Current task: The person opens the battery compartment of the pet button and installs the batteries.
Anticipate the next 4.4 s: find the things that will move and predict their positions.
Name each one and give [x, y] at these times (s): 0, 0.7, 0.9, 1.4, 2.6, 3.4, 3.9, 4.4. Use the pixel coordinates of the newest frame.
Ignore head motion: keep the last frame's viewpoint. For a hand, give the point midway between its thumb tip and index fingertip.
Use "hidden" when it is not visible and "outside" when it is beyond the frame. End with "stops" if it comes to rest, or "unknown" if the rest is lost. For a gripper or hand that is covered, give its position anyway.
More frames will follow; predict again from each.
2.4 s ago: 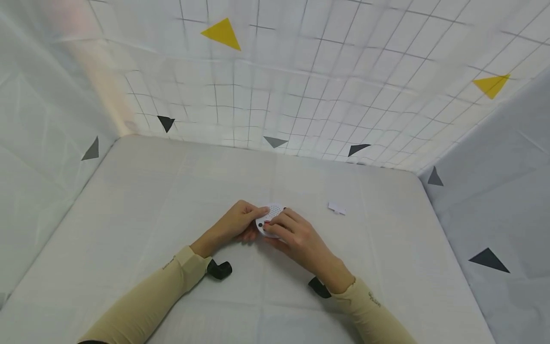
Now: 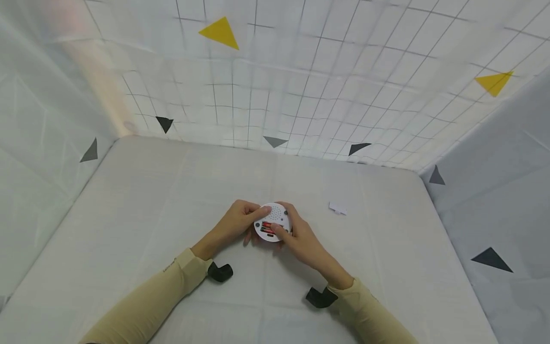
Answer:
white battery cover: [338, 208] [338, 208] [338, 208] [336, 209] [311, 221] [280, 231] [275, 232] [272, 230]
right hand: [277, 215] [329, 202] [336, 205] [338, 211] [301, 219] [281, 234] [277, 234] [274, 233]

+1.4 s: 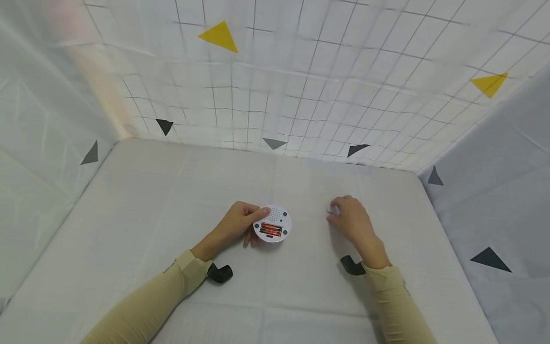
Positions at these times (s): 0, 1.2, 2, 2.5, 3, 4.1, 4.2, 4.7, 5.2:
white battery cover: [334, 209] [309, 220] [279, 231] [274, 231] stops
right hand: [336, 212] [300, 220] [280, 234] [276, 235] [273, 234] [279, 223] stops

